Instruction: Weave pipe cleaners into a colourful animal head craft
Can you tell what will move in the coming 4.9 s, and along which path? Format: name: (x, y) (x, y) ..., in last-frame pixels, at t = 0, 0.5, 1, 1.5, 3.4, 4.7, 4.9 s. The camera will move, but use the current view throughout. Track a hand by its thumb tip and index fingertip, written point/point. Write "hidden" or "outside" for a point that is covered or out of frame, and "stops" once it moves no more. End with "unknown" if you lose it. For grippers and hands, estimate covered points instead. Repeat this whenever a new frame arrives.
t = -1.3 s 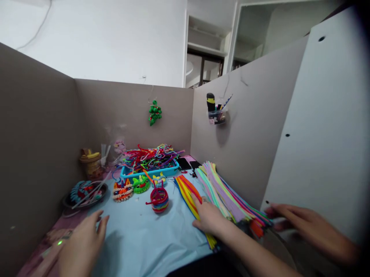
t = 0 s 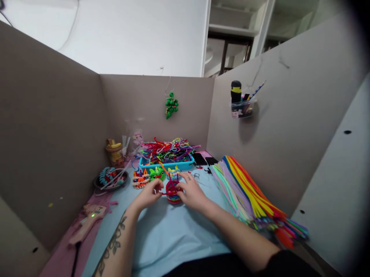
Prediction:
pastel green pipe cleaner bundle: (231, 195) (231, 195) (231, 195) (231, 195) hidden (242, 197) (242, 197)
yellow, orange and blue pipe cleaner bundle: (254, 194) (254, 194) (254, 194) (249, 181) (249, 216) (258, 171) (244, 183)
left hand: (158, 196)/(163, 191) (169, 193)/(172, 193) (172, 193)/(172, 194) (168, 190)/(166, 181) unknown
right hand: (180, 193)/(176, 190) (178, 193)/(174, 195) (185, 187)/(184, 178) (251, 183)/(249, 173) unknown

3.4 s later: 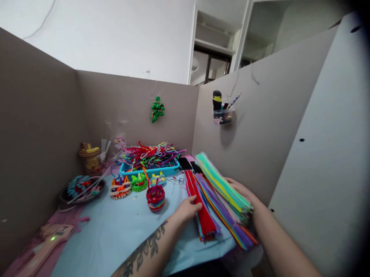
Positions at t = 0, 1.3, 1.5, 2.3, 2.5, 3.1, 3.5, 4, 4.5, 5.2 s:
mostly red pipe cleaner bundle: hidden (200, 209) (200, 209) (202, 199) (198, 197) (187, 187) (155, 173) (194, 172) (178, 159) (124, 190)
yellow, orange and blue pipe cleaner bundle: (230, 219) (237, 175) (225, 187) (231, 192) stops

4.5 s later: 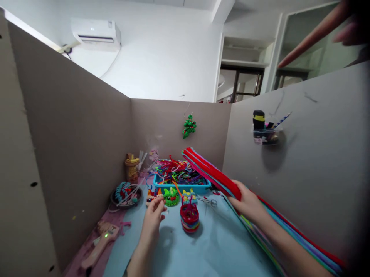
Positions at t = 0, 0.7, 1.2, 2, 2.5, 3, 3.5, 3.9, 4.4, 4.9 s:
mostly red pipe cleaner bundle: (215, 176) (167, 201) (163, 206) (162, 208) (161, 209) (161, 208) (160, 209) (214, 188) (271, 223) (271, 223)
left hand: (165, 200)/(164, 199) (162, 193)/(166, 190) (145, 201)/(162, 190) (150, 200)/(164, 191) (149, 201)/(162, 192) (149, 201)/(162, 191) (147, 201)/(160, 191) (196, 206)/(190, 191) (161, 203)/(157, 202) unknown
right hand: (229, 195)/(226, 182) (189, 233)/(186, 205) (198, 227)/(190, 218) (195, 223)/(187, 214) (196, 232)/(184, 215) (196, 231)/(184, 216) (189, 231)/(182, 217) (242, 220)/(233, 191) (201, 176)/(198, 172) (183, 170)/(182, 163)

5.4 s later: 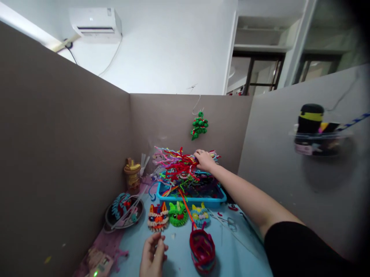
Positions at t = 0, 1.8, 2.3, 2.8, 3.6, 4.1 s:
woven pipe cleaner craft: (202, 250) (202, 250) (202, 250) (209, 260) (208, 251) (214, 261)
left hand: (162, 237)/(158, 234) (166, 247)/(163, 241) (180, 226)/(177, 220) (204, 263)/(207, 255) (204, 255)/(205, 257) (206, 257)/(208, 259)

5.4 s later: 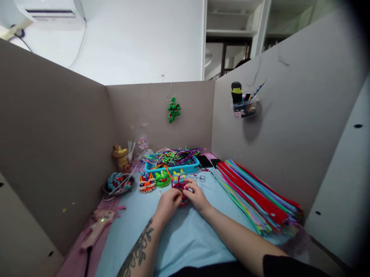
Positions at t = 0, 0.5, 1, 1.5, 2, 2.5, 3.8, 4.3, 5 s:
left hand: (181, 196)/(183, 199) (179, 197)/(181, 199) (175, 197)/(178, 192) (179, 198)/(181, 199) (177, 194)/(180, 194) (178, 195)/(182, 195) (178, 195)/(181, 196) (177, 194)/(180, 196) (177, 195)/(180, 192)

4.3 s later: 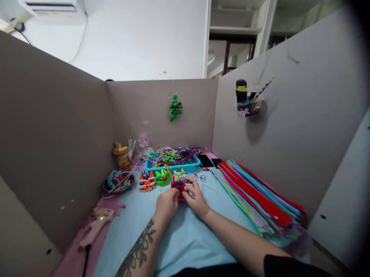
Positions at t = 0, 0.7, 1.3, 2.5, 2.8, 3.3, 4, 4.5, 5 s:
woven pipe cleaner craft: (180, 190) (183, 190) (182, 190) (182, 189) (182, 191) (184, 191) (185, 193) stops
left hand: (177, 193)/(181, 195) (177, 194)/(180, 192) (179, 194)/(179, 194) (178, 190)/(177, 186) (177, 194)/(181, 192) (180, 193)/(182, 193) (180, 195)/(184, 197) stops
right hand: (185, 191)/(184, 194) (188, 192)/(185, 189) (186, 192)/(185, 193) (184, 191)/(187, 192) (186, 188)/(187, 190) (188, 188)/(187, 190) (190, 186)/(191, 190) (191, 184)/(190, 186) (194, 179)/(193, 180)

